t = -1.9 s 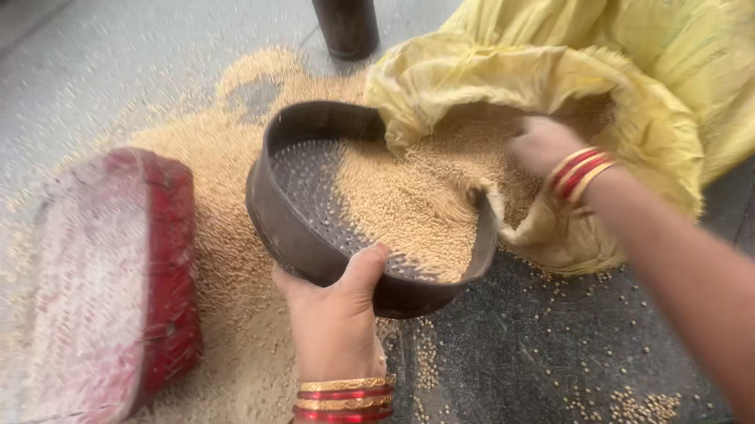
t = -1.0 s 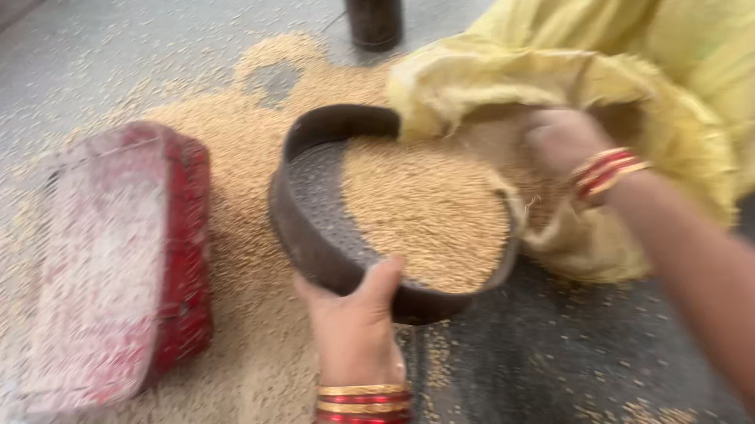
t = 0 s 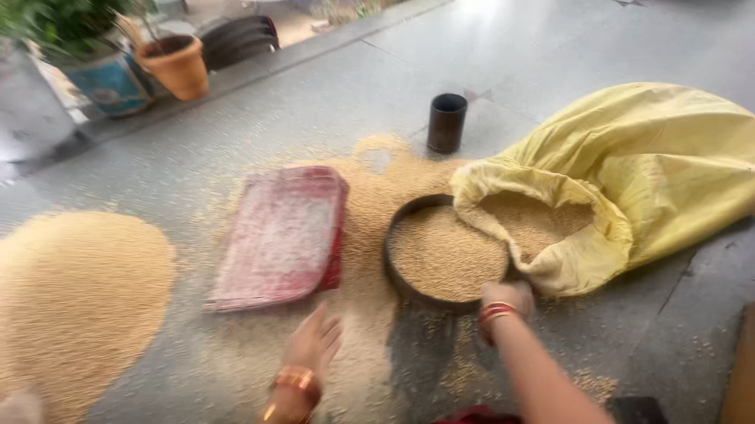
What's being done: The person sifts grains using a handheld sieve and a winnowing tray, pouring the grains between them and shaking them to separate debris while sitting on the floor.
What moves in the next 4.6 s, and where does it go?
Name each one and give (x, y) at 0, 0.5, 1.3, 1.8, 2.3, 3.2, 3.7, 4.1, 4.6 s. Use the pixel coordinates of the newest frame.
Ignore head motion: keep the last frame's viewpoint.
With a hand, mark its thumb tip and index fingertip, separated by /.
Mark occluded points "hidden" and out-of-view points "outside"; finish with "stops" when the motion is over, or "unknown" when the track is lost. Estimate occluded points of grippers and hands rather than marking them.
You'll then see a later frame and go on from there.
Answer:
round dark metal sieve: (448, 253) (469, 285) (392, 309) (343, 316) (370, 313) (344, 307) (375, 300) (384, 315) (380, 327)
left hand: (318, 312)/(324, 308) (301, 324)/(328, 336) (325, 255)/(301, 244) (263, 321)/(291, 320) (318, 326)/(321, 321) (287, 321)/(314, 320) (320, 328)/(320, 312) (332, 344)/(329, 333) (301, 331)/(294, 348)
right hand: (491, 280)/(506, 277) (497, 325)/(489, 322) (442, 347)/(446, 326) (409, 329)/(408, 314) (416, 296)/(409, 295) (433, 274)/(393, 284) (453, 264)/(422, 271) (448, 286)/(433, 290) (440, 337)/(442, 344)

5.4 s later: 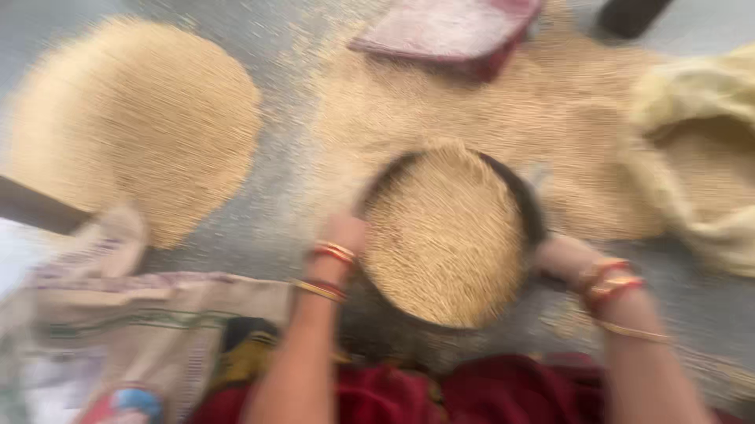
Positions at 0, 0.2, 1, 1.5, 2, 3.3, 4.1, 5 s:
round dark metal sieve: (448, 239) (449, 208) (492, 226) (457, 203) (468, 214) (482, 217) (472, 236) (430, 243)
left hand: (364, 210)/(356, 225) (366, 208)/(365, 211) (406, 211)/(394, 186) (377, 189)/(379, 178) (388, 197)/(378, 204) (394, 203)/(389, 192) (388, 211)/(383, 199) (376, 186)/(346, 166)
right hand: (565, 257)/(567, 257) (545, 257)/(548, 254) (562, 250)/(555, 255) (543, 212)/(538, 215) (571, 234)/(575, 238) (583, 262)/(577, 261) (537, 244)/(541, 247) (423, 262)/(436, 214)

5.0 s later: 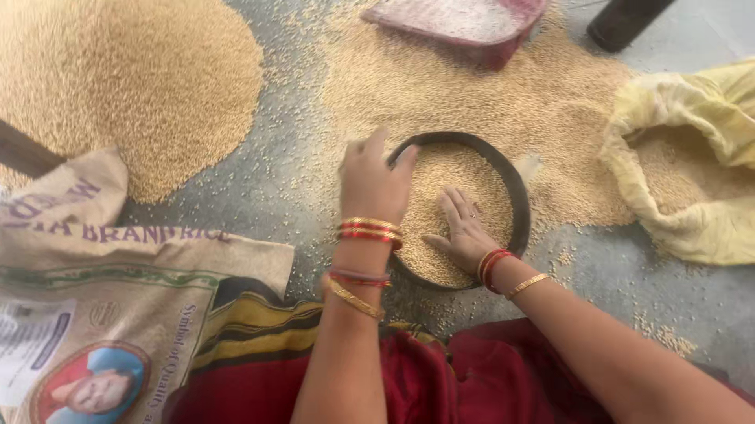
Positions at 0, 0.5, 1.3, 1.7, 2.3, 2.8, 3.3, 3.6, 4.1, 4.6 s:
round dark metal sieve: (454, 210) (453, 203) (459, 207) (457, 205) (462, 208) (462, 182) (503, 186) (484, 171) (494, 173) (492, 161)
left hand: (412, 151)/(380, 129) (420, 148)/(395, 131) (412, 157)/(388, 141) (409, 166)/(388, 149) (393, 193)/(372, 203) (377, 164)/(384, 181) (430, 174)/(416, 162) (402, 158)/(407, 160) (417, 166)/(411, 174) (413, 158)/(408, 154)
right hand: (426, 237)/(442, 193) (422, 214)/(425, 212) (434, 216)/(442, 184) (416, 223)/(418, 217) (525, 212)/(534, 221) (556, 182)/(541, 177) (593, 154)/(563, 153) (593, 156)/(555, 153) (623, 144)/(567, 147) (624, 142)/(561, 144)

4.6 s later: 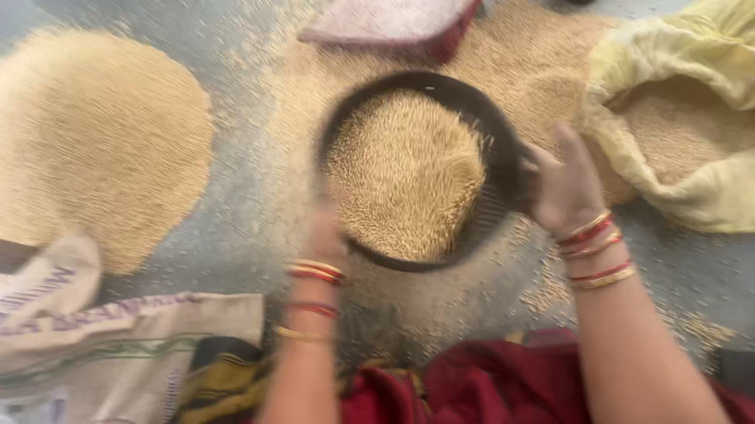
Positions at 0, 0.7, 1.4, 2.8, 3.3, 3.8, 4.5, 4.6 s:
round dark metal sieve: (422, 171) (443, 180) (449, 187) (417, 224) (418, 223) (411, 206) (415, 221) (417, 223)
left hand: (336, 187)/(339, 179) (330, 191)/(345, 187) (383, 205)/(352, 185) (336, 213)/(334, 188) (330, 222)/(336, 206) (327, 222)/(317, 190) (323, 223)/(313, 193) (333, 232)/(325, 203)
right hand: (555, 125)/(496, 136) (567, 131)/(513, 149) (558, 127)/(504, 144) (515, 214)/(521, 215) (520, 224)/(528, 228) (503, 240)/(511, 232) (510, 226)/(514, 229) (501, 220)/(506, 222)

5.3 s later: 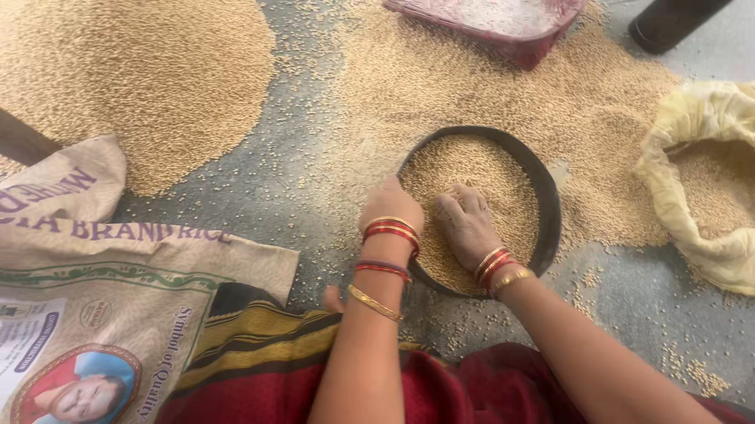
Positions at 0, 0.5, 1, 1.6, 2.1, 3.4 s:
round dark metal sieve: (474, 211) (473, 207) (462, 207) (501, 196) (503, 189) (515, 184)
left hand: (402, 191)/(391, 182) (396, 197)/(387, 192) (379, 193)/(377, 205) (420, 176)/(399, 198) (417, 168)/(401, 188) (424, 162)/(400, 184)
right hand: (440, 220)/(440, 198) (495, 75)/(504, 84) (530, 233)/(536, 224) (576, 209)/(569, 200) (611, 183)/(580, 185) (651, 174)/(597, 170)

